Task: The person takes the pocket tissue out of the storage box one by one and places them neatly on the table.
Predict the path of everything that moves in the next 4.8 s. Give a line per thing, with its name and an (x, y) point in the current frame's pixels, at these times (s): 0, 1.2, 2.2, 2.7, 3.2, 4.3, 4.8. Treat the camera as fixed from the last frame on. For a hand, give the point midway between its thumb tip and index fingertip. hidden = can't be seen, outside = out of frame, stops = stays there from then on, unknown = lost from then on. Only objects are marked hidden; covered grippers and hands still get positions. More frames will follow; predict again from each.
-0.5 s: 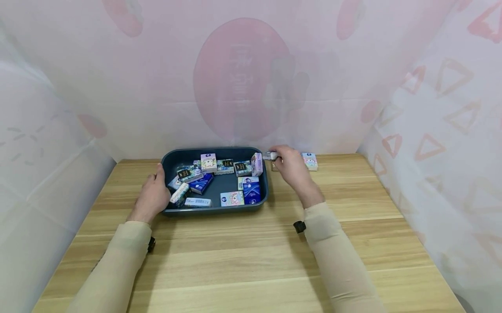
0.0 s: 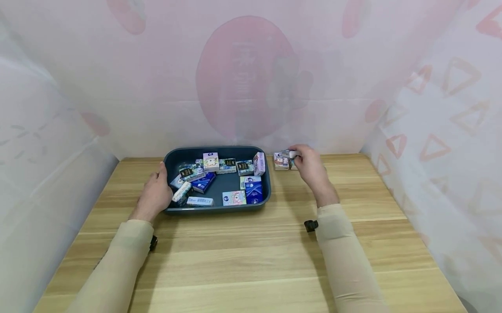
dark floral tissue pack: (289, 155) (329, 158) stops
right hand: (286, 153) (325, 159) (327, 164) (324, 163) (319, 164) (272, 158) (247, 163)

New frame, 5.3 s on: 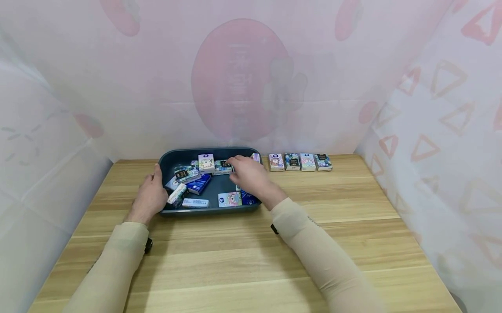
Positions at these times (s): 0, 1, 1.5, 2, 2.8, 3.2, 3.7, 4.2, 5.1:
dark floral tissue pack: (177, 195) (177, 195) (177, 195) (176, 198) (184, 186) (197, 180) (219, 171) (239, 159) (270, 152)
right hand: (222, 168) (177, 189) (167, 195) (171, 197) (184, 187) (195, 180) (217, 172) (231, 156) (269, 152)

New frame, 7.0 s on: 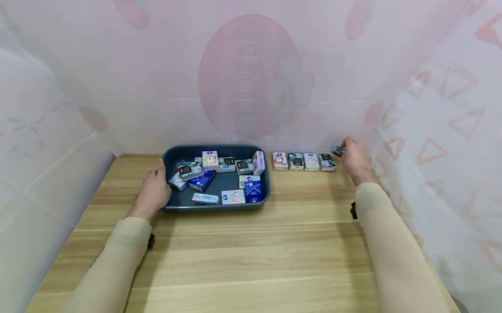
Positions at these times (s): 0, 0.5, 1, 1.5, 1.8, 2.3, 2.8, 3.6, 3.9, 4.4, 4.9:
dark floral tissue pack: (338, 151) (341, 157) (338, 160) (340, 161) stops
right hand: (338, 151) (340, 155) (337, 159) (335, 164) (334, 164) (317, 152) (277, 154) (227, 173) (214, 181) (198, 192) (192, 196)

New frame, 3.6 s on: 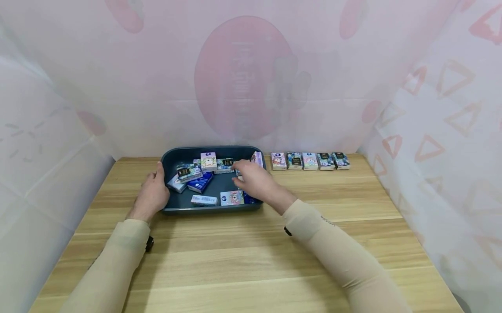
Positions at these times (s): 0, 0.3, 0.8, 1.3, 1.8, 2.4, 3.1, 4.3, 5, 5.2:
light blue cartoon tissue pack: (204, 200) (204, 200) (204, 200) (204, 200) (201, 196) (208, 190) (243, 174) (281, 170) (284, 180) (282, 180)
right hand: (226, 174) (212, 182) (197, 193) (191, 198) (193, 195) (200, 184) (237, 167) (278, 165) (280, 175) (279, 174)

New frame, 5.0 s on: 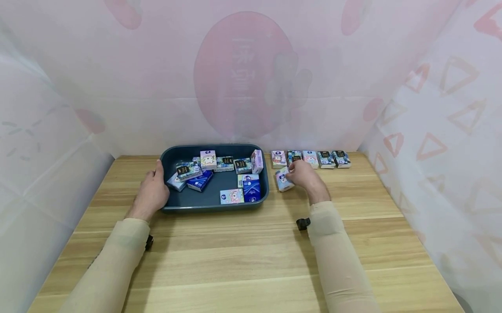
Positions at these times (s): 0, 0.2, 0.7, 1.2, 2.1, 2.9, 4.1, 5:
dark blue tissue pack: (252, 190) (252, 190) (252, 190) (252, 190) (252, 190) (247, 190) (250, 188) (283, 164)
right hand: (280, 174) (280, 173) (278, 173) (278, 166) (246, 169) (238, 188) (238, 180) (275, 160)

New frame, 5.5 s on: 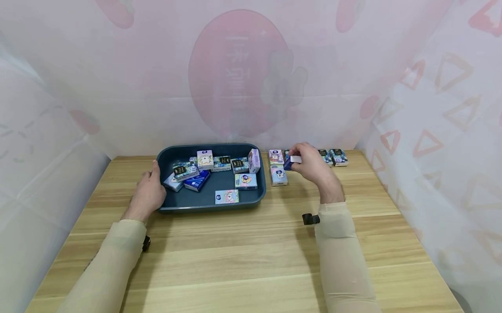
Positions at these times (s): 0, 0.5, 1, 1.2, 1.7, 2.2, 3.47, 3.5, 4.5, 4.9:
dark blue tissue pack: (291, 163) (294, 166) (294, 171) (294, 171) (294, 168) (295, 170) hidden hidden (296, 173) (296, 173)
right hand: (285, 161) (287, 166) (288, 172) (289, 172) (288, 168) (288, 174) (264, 163) (262, 163) (219, 193) (216, 200)

